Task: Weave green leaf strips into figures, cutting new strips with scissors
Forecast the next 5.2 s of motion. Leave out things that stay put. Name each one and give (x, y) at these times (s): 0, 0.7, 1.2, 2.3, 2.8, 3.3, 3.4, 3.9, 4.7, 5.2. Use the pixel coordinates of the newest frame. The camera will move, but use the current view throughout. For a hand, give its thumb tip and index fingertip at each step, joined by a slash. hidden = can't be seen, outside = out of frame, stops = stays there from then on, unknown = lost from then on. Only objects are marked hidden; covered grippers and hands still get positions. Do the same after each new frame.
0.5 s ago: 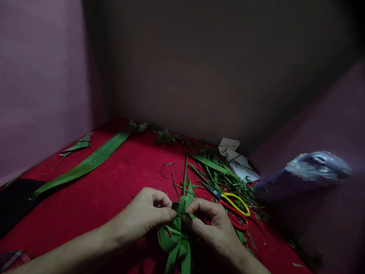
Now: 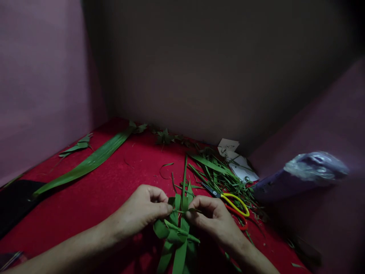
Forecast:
woven green leaf figure: (178, 224) (179, 225) (181, 222) (182, 221) (184, 211) (188, 196) (185, 198) (174, 216) (176, 220) (177, 220)
left hand: (177, 208)/(165, 211) (181, 210)/(171, 215) (180, 206)/(171, 212) (182, 209)/(170, 215) (182, 202)/(175, 204) unknown
right hand: (186, 213)/(193, 218) (183, 217)/(183, 220) (192, 211)/(196, 219) (191, 209)/(198, 218) (193, 207)/(198, 211) (200, 195)/(204, 200) (198, 198)/(201, 202) (186, 214)/(192, 219) (182, 217)/(185, 222) (183, 214)/(185, 216)

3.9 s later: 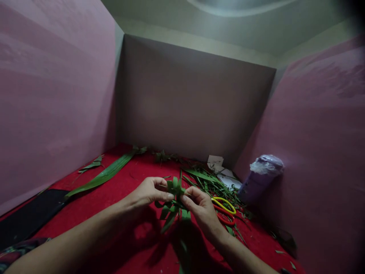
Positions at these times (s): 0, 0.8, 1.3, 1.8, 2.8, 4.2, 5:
left hand: (175, 197)/(171, 193) (177, 201)/(176, 202) (178, 200)/(176, 202) (179, 199)/(177, 200) (180, 200)/(177, 191) (167, 196)/(175, 195) (175, 192)/(176, 189)
right hand: (181, 195)/(186, 203) (179, 199)/(181, 206) (180, 198)/(182, 204) (185, 196)/(183, 198) (187, 198)/(187, 192) (196, 200)/(191, 200) (192, 195)/(195, 187)

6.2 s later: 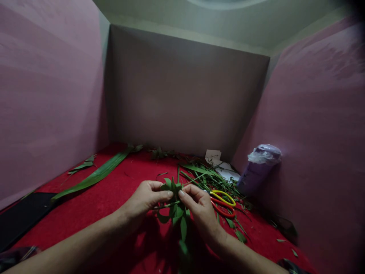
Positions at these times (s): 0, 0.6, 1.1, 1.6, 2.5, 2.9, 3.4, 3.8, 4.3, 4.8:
woven green leaf figure: (174, 201) (174, 202) (174, 203) (176, 201) (176, 206) (179, 202) (181, 201) (185, 199) (188, 196) (189, 195)
left hand: (175, 194)/(174, 196) (175, 193)/(175, 191) (176, 194)/(175, 195) (174, 186)/(173, 194) (177, 194)/(174, 196) (176, 190)/(167, 196) (175, 192)/(168, 197) (172, 189)/(166, 195) (169, 185)/(162, 191) (167, 183)/(161, 187)
right hand: (180, 192)/(183, 202) (179, 192)/(181, 201) (179, 194)/(182, 205) (181, 190)/(184, 203) (177, 198)/(174, 197) (180, 191)/(177, 193) (178, 193)/(179, 195) (182, 189)/(184, 190) (185, 186)/(189, 189) (187, 185)/(190, 190)

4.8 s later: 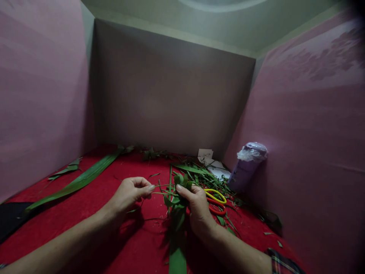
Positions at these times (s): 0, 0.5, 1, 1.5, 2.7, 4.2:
woven green leaf figure: (180, 196) (179, 190) (172, 193) (172, 196) (162, 217) (163, 204)
left hand: (157, 185)/(151, 190) (162, 184)/(154, 183) (169, 197)/(165, 194) (165, 192)/(165, 195) (169, 202)/(164, 210) (164, 195)/(167, 195)
right hand: (177, 186)/(181, 191) (179, 187)/(182, 181) (173, 194)/(177, 187) (168, 199)/(172, 191) (168, 193)/(171, 203) (170, 192)/(174, 197)

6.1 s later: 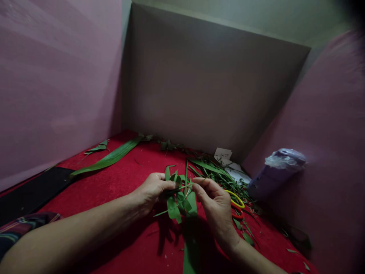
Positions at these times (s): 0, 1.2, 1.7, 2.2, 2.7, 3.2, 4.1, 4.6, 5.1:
woven green leaf figure: (176, 196) (172, 194) (170, 194) (169, 195) stops
left hand: (183, 186)/(181, 186) (180, 185)/(178, 188) (177, 188)/(174, 189) (178, 188)/(175, 189) (177, 187)/(174, 188) (177, 183)/(175, 186) (181, 185)/(176, 187) (180, 184)/(175, 185) (179, 183)/(176, 184)
right hand: (194, 184)/(193, 182) (191, 186)/(189, 188) (189, 188)/(186, 190) (188, 193)/(182, 191) (190, 195)/(182, 194) (191, 196)/(182, 194) (191, 196)/(182, 194) (191, 196)/(182, 194) (190, 198)/(181, 197)

